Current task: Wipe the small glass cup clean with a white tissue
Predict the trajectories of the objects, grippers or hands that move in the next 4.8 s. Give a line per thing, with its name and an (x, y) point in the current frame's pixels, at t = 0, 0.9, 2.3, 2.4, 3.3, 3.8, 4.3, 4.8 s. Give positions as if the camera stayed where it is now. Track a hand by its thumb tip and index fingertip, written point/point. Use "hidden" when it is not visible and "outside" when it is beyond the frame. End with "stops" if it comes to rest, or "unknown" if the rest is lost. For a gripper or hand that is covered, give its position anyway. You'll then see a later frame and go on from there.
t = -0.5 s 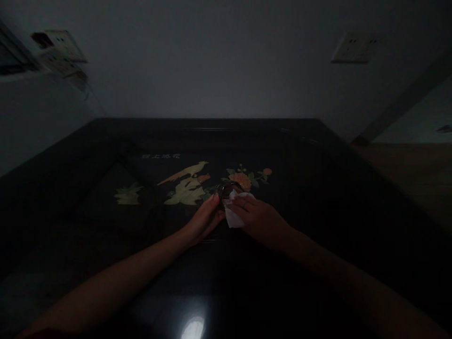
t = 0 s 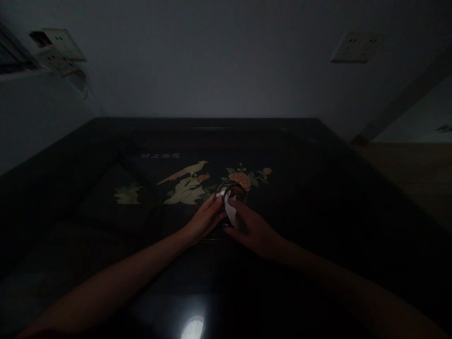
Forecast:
right hand: (228, 229)/(221, 202) (229, 226)/(221, 205) (223, 240)/(220, 203) (228, 233)/(220, 205) (234, 215)/(217, 207) (242, 212)/(227, 209) (230, 222)/(220, 207) (235, 214)/(227, 209)

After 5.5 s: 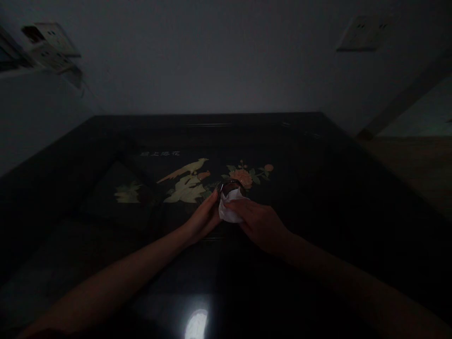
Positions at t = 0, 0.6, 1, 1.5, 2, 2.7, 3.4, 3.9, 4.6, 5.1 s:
white tissue: (231, 206) (229, 203) (235, 197) (234, 202) (234, 199) (235, 194) (235, 199) (236, 201) (234, 200) (239, 197)
left hand: (221, 189)/(234, 188) (221, 190)/(236, 194) (223, 192)/(235, 192) (223, 189)/(238, 190) (223, 192)/(237, 192) stops
right hand: (239, 215)/(224, 206) (233, 217)/(221, 205) (237, 213)/(230, 200) (234, 217)/(225, 206) (234, 215)/(225, 209) (223, 225)/(225, 204) (239, 215)/(233, 211) (239, 217)/(233, 216) (233, 214)/(230, 214) (240, 209)/(235, 205)

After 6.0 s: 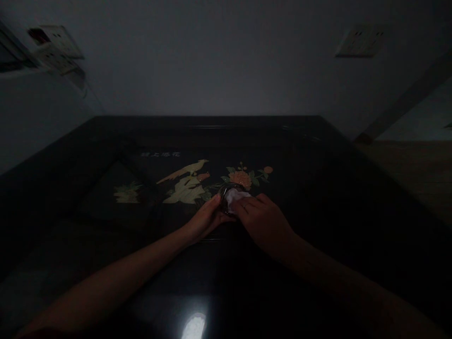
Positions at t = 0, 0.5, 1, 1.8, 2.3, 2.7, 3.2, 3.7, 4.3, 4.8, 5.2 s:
right hand: (239, 211)/(233, 209) (238, 213)/(225, 209) (240, 215)/(234, 213) (240, 213)/(231, 215) (233, 215)/(223, 210) (225, 223)/(228, 199) (232, 217)/(228, 215) (223, 224)/(219, 200) (236, 214)/(230, 208) (232, 211)/(225, 206) (234, 210)/(233, 215)

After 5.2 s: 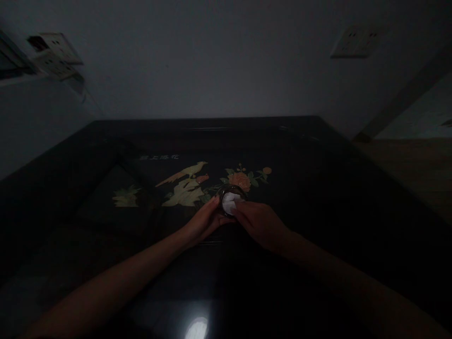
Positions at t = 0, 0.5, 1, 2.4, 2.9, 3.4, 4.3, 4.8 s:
right hand: (233, 212)/(232, 217) (235, 212)/(229, 206) (232, 213)/(231, 216) (235, 215)/(229, 205) (232, 219)/(230, 220) (233, 215)/(227, 204) (233, 210)/(235, 223) (242, 193)/(238, 201)

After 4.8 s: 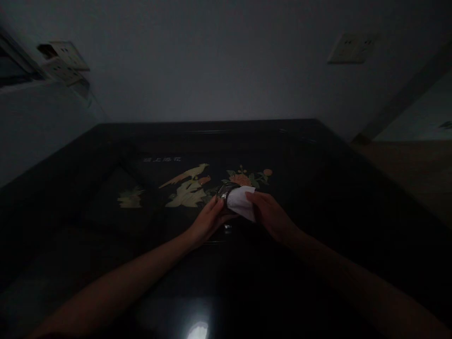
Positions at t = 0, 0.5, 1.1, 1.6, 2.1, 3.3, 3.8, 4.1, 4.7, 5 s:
small glass cup: (231, 201) (227, 198) (227, 208) (234, 214) (243, 230) (259, 215) (264, 215) (264, 217) (264, 221) (263, 222)
white tissue: (242, 202) (260, 202) (264, 226) (257, 227) (257, 227) (236, 207) (253, 209) (258, 212) (268, 212) (254, 213)
left hand: (224, 199)/(231, 193) (216, 192)/(230, 194) (213, 194)/(243, 204) (221, 202)/(244, 211) (233, 221)/(247, 215) (244, 219)/(242, 210) (258, 200)/(258, 190) (263, 208)/(272, 195) (266, 217)/(279, 203) (253, 201)/(269, 200)
right hand: (244, 193)/(241, 202) (266, 193)/(260, 192) (264, 216)/(260, 207) (278, 204)/(281, 193) (261, 220)/(242, 214) (271, 219)/(267, 212) (270, 219)/(264, 209) (266, 221)/(261, 208) (263, 227)/(257, 216) (263, 229)/(257, 211)

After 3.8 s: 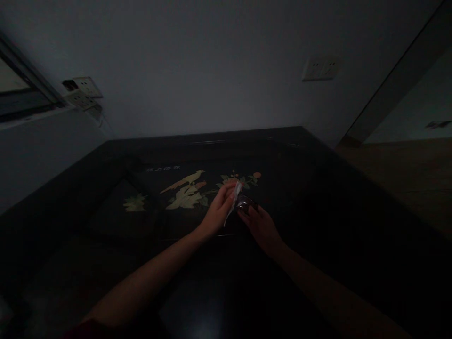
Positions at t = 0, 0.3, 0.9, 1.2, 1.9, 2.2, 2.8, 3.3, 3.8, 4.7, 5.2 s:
white tissue: (234, 201) (238, 203) (245, 201) (235, 204) (233, 200) (233, 201) (245, 202) (233, 198) (248, 205) (244, 203) (232, 205)
left hand: (235, 192)/(239, 186) (240, 198)/(249, 188) (242, 204)/(253, 194) (232, 193)/(247, 193) (231, 194)/(237, 184) (229, 193)/(239, 189) (244, 210)/(255, 198) (231, 188)/(243, 189) (243, 205)/(252, 197) (238, 199)/(248, 190) (230, 192)/(242, 191)
right hand: (248, 208)/(245, 202) (245, 210)/(244, 202) (241, 213)/(239, 208) (241, 215)/(239, 203) (240, 216)/(240, 202) (240, 217)/(242, 205) (239, 216)/(240, 210) (242, 214)/(239, 205) (239, 214)/(240, 209) (239, 214)/(242, 207) (238, 217)/(244, 210)

